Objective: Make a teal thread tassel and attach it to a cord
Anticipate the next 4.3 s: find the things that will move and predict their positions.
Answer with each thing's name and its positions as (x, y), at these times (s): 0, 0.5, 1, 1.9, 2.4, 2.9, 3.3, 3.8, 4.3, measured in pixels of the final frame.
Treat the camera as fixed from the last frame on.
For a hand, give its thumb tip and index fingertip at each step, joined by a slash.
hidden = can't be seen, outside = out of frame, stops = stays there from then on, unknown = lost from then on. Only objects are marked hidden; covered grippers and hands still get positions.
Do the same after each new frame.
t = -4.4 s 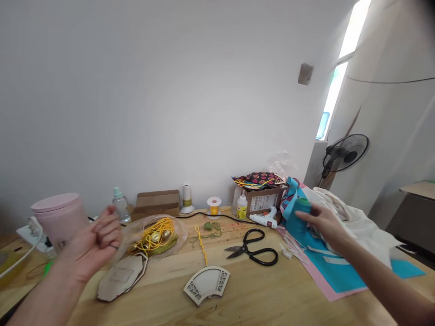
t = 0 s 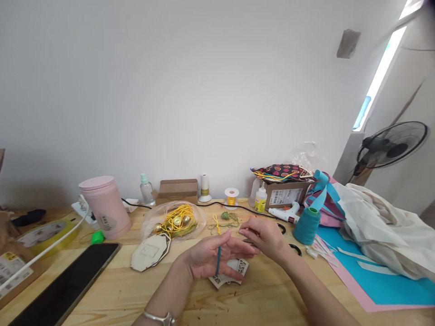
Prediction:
looped teal thread bundle: (218, 261) (204, 257) (216, 241) (234, 271) (207, 235) (233, 260) (237, 268) (232, 280) (220, 253)
left hand: (231, 231)/(252, 250) (214, 228)/(225, 253) (195, 210)/(220, 197) (232, 229)/(271, 276) (189, 213)/(209, 202) (228, 220)/(253, 237) (231, 225)/(266, 251) (243, 242)/(266, 286) (226, 222)/(231, 233)
right hand: (242, 230)/(240, 234) (253, 214)/(250, 210) (227, 249)/(222, 262) (235, 237)/(235, 243) (227, 256)/(226, 262) (234, 242)/(235, 243) (234, 242)/(236, 245) (231, 242)/(236, 249) (273, 202)/(277, 213)

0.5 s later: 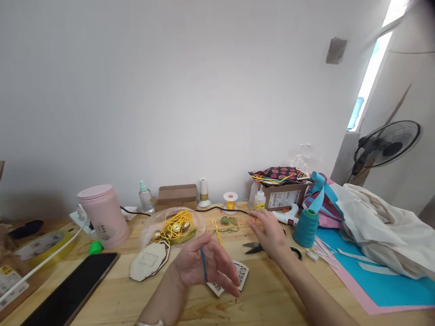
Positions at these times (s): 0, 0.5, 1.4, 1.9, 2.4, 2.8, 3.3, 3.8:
looped teal thread bundle: (203, 264) (215, 247) (234, 277) (207, 240) (233, 266) (237, 274) (232, 286) (219, 258)
left hand: (214, 233)/(224, 258) (194, 216)/(218, 202) (231, 233)/(271, 281) (188, 219)/(208, 207) (228, 225)/(252, 241) (230, 230)/(266, 255) (242, 247)/(265, 291) (226, 227)/(230, 238)
right hand: (252, 217)/(249, 214) (227, 254)/(222, 268) (235, 242)/(235, 248) (227, 262)/(226, 267) (233, 247)/(234, 248) (233, 247)/(236, 250) (231, 247)/(236, 254) (271, 205)/(275, 216)

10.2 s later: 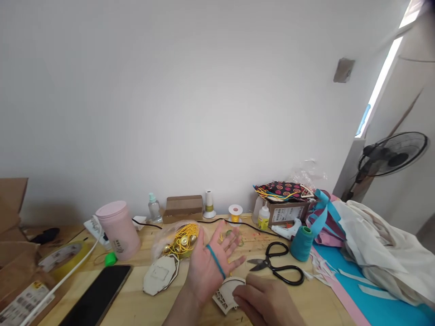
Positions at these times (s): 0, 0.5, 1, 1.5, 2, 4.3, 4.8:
looped teal thread bundle: (216, 262) (242, 299) (230, 257) (222, 258) (212, 257) (231, 271) (219, 260)
left hand: (205, 227)/(223, 219) (237, 249)/(278, 274) (211, 225)/(239, 213) (214, 232)/(228, 226) (190, 237)/(209, 221) (216, 238)/(238, 226) (205, 233)/(220, 225)
right hand: (239, 290)/(236, 297) (240, 255)/(240, 259) (236, 259)/(234, 272) (231, 274)/(230, 275) (230, 279)/(230, 282) (229, 279)/(223, 259) (233, 277)/(230, 282)

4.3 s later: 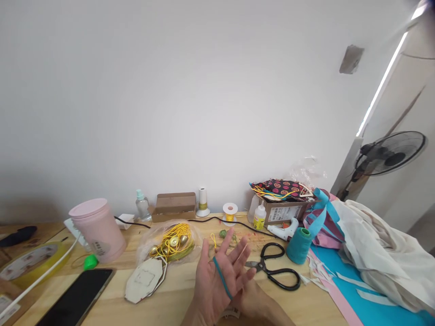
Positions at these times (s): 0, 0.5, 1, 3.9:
looped teal thread bundle: (222, 278) (209, 265) (219, 274) (228, 285)
left hand: (206, 241)/(232, 228) (194, 236)/(213, 226) (213, 240)/(233, 238) (242, 261)/(248, 275)
right hand: (219, 287)/(213, 264) (223, 285)/(220, 290) (228, 283)/(224, 282) (288, 174)/(286, 183)

